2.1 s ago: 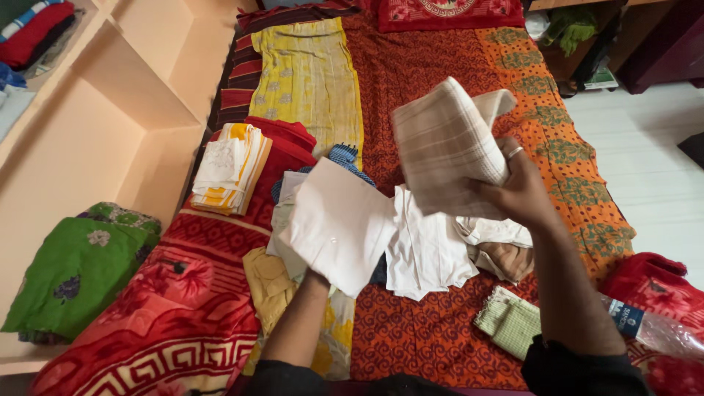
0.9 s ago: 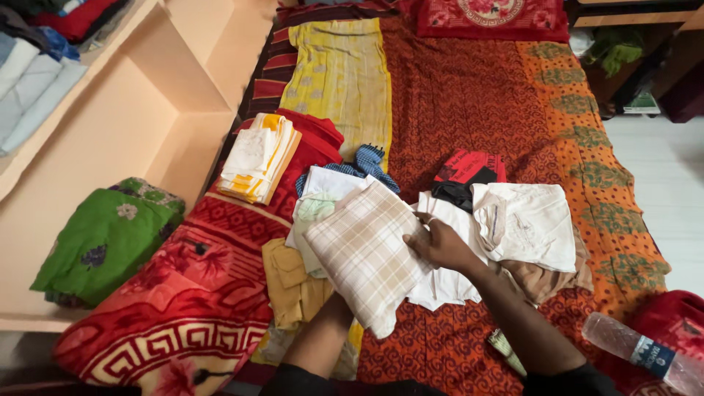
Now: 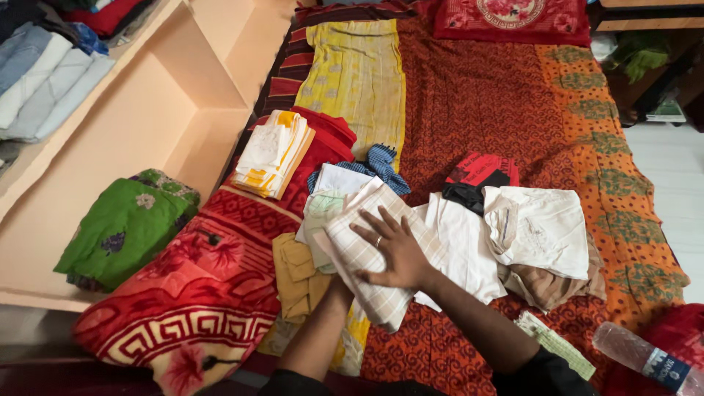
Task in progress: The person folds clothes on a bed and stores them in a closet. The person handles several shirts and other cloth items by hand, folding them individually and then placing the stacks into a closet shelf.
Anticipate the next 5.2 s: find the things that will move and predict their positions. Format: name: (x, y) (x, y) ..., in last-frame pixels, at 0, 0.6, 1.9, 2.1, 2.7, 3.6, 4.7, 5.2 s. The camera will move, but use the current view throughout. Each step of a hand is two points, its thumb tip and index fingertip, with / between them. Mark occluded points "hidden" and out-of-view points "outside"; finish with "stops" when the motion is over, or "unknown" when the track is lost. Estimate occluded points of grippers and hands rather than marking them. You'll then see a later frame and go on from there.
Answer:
beige plaid folded shirt: (361, 236) (302, 261) (325, 266) (334, 270) (338, 319) (272, 309) outside hidden
pale pinkish-white folded shirt: (328, 244) (257, 230) (267, 278) (272, 276) (298, 282) (259, 347) hidden hidden
dark navy patterned shirt: (390, 264) (390, 264) (423, 204) (399, 207) (326, 271) (310, 329) outside hidden
left hand: (337, 245)/(357, 203) (257, 259)/(277, 240) (291, 261)/(296, 255) (317, 253)/(310, 235) (355, 278)/(350, 251) (295, 302)/(308, 272) outside unknown
right hand: (358, 278)/(351, 226) (382, 247)/(384, 230) (458, 202)/(457, 191) (431, 209)/(441, 178) (300, 312)/(320, 262) (281, 355)/(272, 302) outside unknown

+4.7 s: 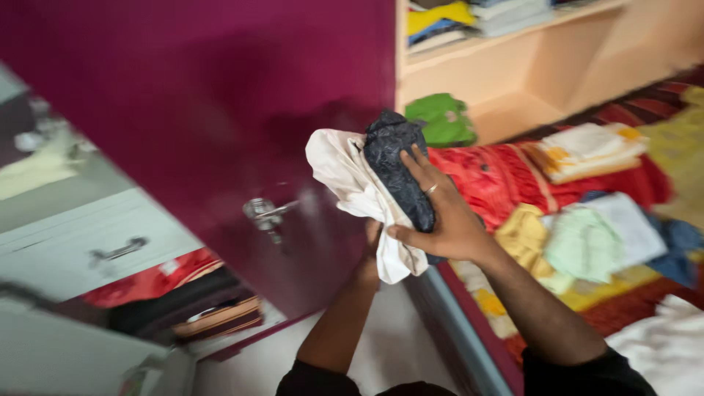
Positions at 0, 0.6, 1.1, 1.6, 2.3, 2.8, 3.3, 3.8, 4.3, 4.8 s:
beige plaid folded shirt: (387, 200) (121, 218) hidden hidden hidden hidden outside stops
pale pinkish-white folded shirt: (354, 187) outside outside outside outside outside outside stops
dark navy patterned shirt: (398, 171) outside outside outside outside outside outside outside outside outside
left hand: (380, 196)/(407, 177) (177, 193)/(214, 167) (97, 173)/(111, 158) (3, 131)/(7, 116) outside outside outside outside outside (14, 67)/(15, 58)
right hand: (393, 233)/(406, 154) (113, 261)/(71, 140) (53, 217)/outside outside outside (12, 95)/outside outside outside/(8, 51) (12, 54)/(9, 36) (7, 66)/(15, 55)

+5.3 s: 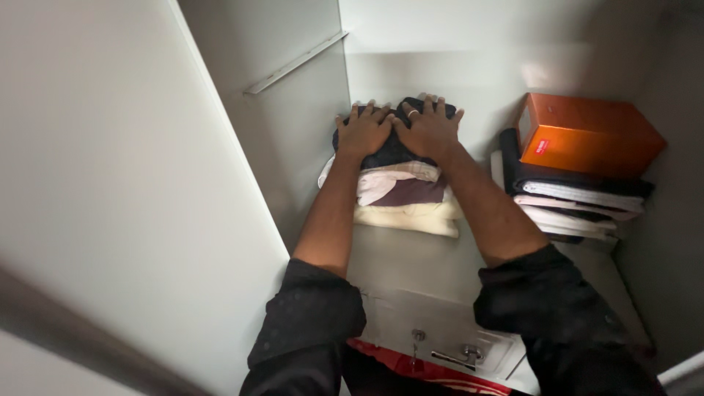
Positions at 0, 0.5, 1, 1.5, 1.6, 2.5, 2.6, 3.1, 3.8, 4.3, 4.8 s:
pale pinkish-white folded shirt: (380, 183) (380, 183) (380, 183) (380, 183) (380, 183) (344, 145) (348, 135) (347, 143) (352, 176) (378, 165) (389, 173)
dark navy patterned shirt: (394, 139) (394, 139) (394, 139) (394, 139) (394, 139) (371, 110) (372, 106) (380, 117) (402, 138) stops
left hand: (392, 120)/(387, 105) (378, 112)/(363, 107) (416, 116)/(406, 105) (354, 126)/(353, 127) (350, 134)/(344, 134) (367, 163)/(355, 154) (367, 152)/(356, 147) (367, 157)/(357, 160) (348, 187)/(315, 136) (348, 163)/(332, 134) (366, 178)/(345, 151)
right hand: (394, 122)/(405, 104) (431, 117)/(433, 101) (415, 119)/(417, 108) (382, 188)/(363, 137) (380, 190)/(357, 135) (373, 133)/(349, 98) (371, 125)/(346, 89) (364, 163)/(344, 110) (379, 166)/(334, 126) (414, 137)/(375, 107) (409, 173)/(400, 122)

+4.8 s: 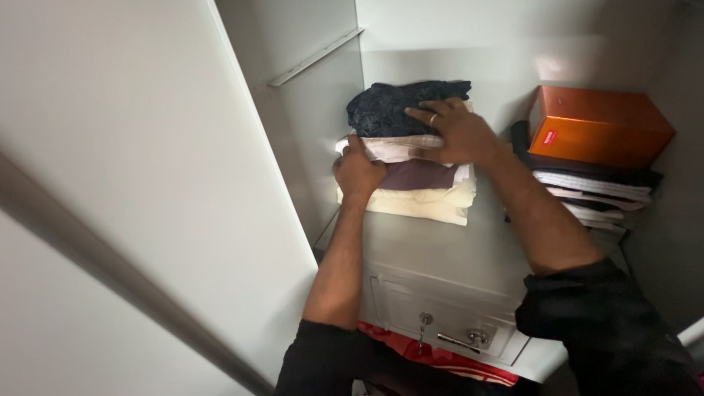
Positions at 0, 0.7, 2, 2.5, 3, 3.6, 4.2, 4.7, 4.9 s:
left hand: (374, 163)/(356, 137) (398, 160)/(351, 108) (411, 97)/(411, 85) (410, 103)/(409, 98) (415, 103)/(407, 102) (474, 120)/(454, 92) (548, 161)/(528, 107) outside outside
right hand: (414, 156)/(407, 108) (421, 169)/(426, 99) (427, 93)/(437, 73) (418, 109)/(428, 93) (429, 118)/(443, 97) (478, 140)/(490, 106) (590, 153)/(622, 98) outside outside

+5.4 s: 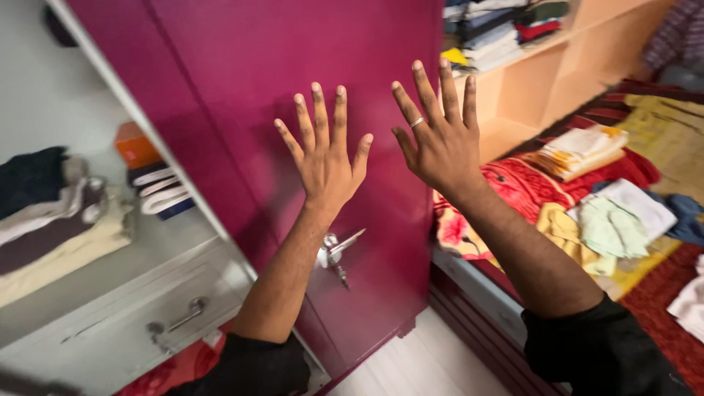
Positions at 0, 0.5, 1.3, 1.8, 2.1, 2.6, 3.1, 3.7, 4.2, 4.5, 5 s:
stack of white and yellow towels: (580, 151) (580, 151) (580, 151) (580, 151) (580, 151) (580, 151) (580, 151) (580, 151) (580, 151) (580, 151) (559, 181)
left hand: (370, 134)/(338, 91) (454, 128)/(435, 84) (526, 108)/(513, 67) (543, 109)/(533, 70) (561, 106)/(552, 70) (610, 96)/(601, 60) (652, 109)/(645, 73) (645, 131)/(642, 99) (587, 144)/(587, 117) (563, 154)/(562, 131) (547, 173)/(544, 179)
right hand: (395, 128)/(397, 83) (482, 126)/(494, 81) (566, 100)/(584, 59) (585, 103)/(605, 65) (606, 102)/(630, 62) (666, 94)/(691, 56) outside outside (637, 151)/(652, 129) (585, 167)/(602, 152) (573, 172)/(585, 186)

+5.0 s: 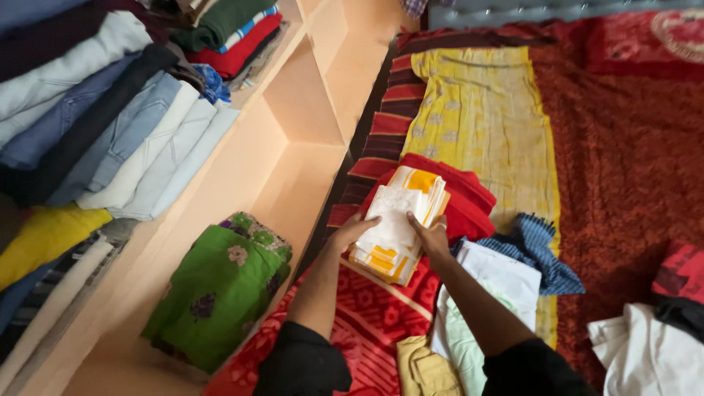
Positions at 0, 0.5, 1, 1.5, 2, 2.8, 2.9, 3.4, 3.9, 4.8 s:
stack of white and yellow towels: (398, 223) (397, 220) (388, 195) (399, 287) hidden hidden hidden hidden hidden hidden
left hand: (379, 219)/(380, 217) (384, 213)/(391, 217) (351, 185)/(371, 174) (359, 300)/(329, 253) unknown
right hand: (409, 216)/(429, 215) (408, 208)/(403, 210) (413, 178)/(395, 175) (441, 254)/(427, 173) unknown

